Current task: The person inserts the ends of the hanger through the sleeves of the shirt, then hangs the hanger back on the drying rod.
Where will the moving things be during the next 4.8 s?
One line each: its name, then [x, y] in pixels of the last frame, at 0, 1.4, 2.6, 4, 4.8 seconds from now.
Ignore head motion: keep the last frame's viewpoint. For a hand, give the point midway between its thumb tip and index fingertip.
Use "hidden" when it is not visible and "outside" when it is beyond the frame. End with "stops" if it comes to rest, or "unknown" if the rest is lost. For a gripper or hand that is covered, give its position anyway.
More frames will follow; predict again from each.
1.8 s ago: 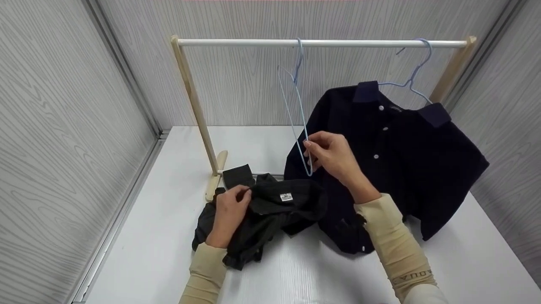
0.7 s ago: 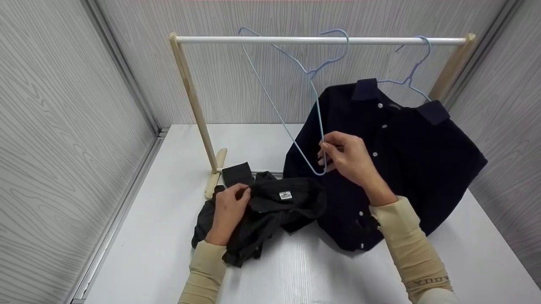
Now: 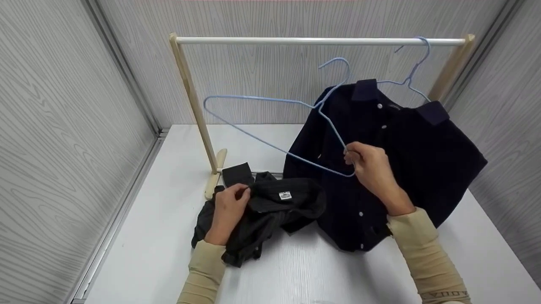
light blue wire hanger: [315, 109] [320, 173] [293, 176] [261, 181] [256, 178]
left hand: [247, 185] [258, 188] [265, 178] [267, 169] [263, 164]
right hand: [342, 149] [369, 171] [339, 179] [317, 179] [313, 196]

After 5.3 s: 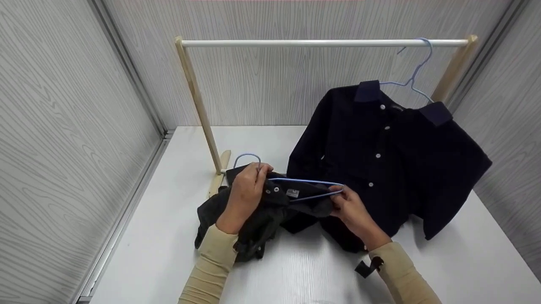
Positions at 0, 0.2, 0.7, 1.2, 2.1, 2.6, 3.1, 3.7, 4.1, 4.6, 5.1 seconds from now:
light blue wire hanger: [260, 179] [258, 179] [256, 180] [259, 181] [269, 183] [272, 187] [271, 186] [276, 177] [283, 172] [292, 166] [295, 160]
black button-up shirt: [260, 215] [261, 215] [264, 214] [264, 213] [265, 215] [264, 218] [263, 219] [263, 214] [265, 210] [268, 207] [271, 204]
left hand: [265, 164] [264, 164] [260, 164] [261, 165] [271, 171] [274, 177] [267, 185] [256, 177] [250, 173] [237, 169] [243, 161]
right hand: [326, 188] [328, 185] [335, 177] [340, 173] [308, 178] [294, 181] [297, 179] [303, 170] [311, 166] [320, 160] [322, 156]

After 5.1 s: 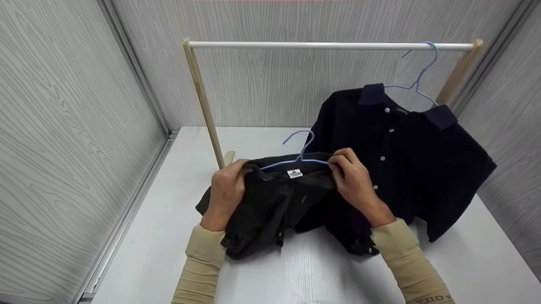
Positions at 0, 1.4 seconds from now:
light blue wire hanger: [299, 161] [309, 152]

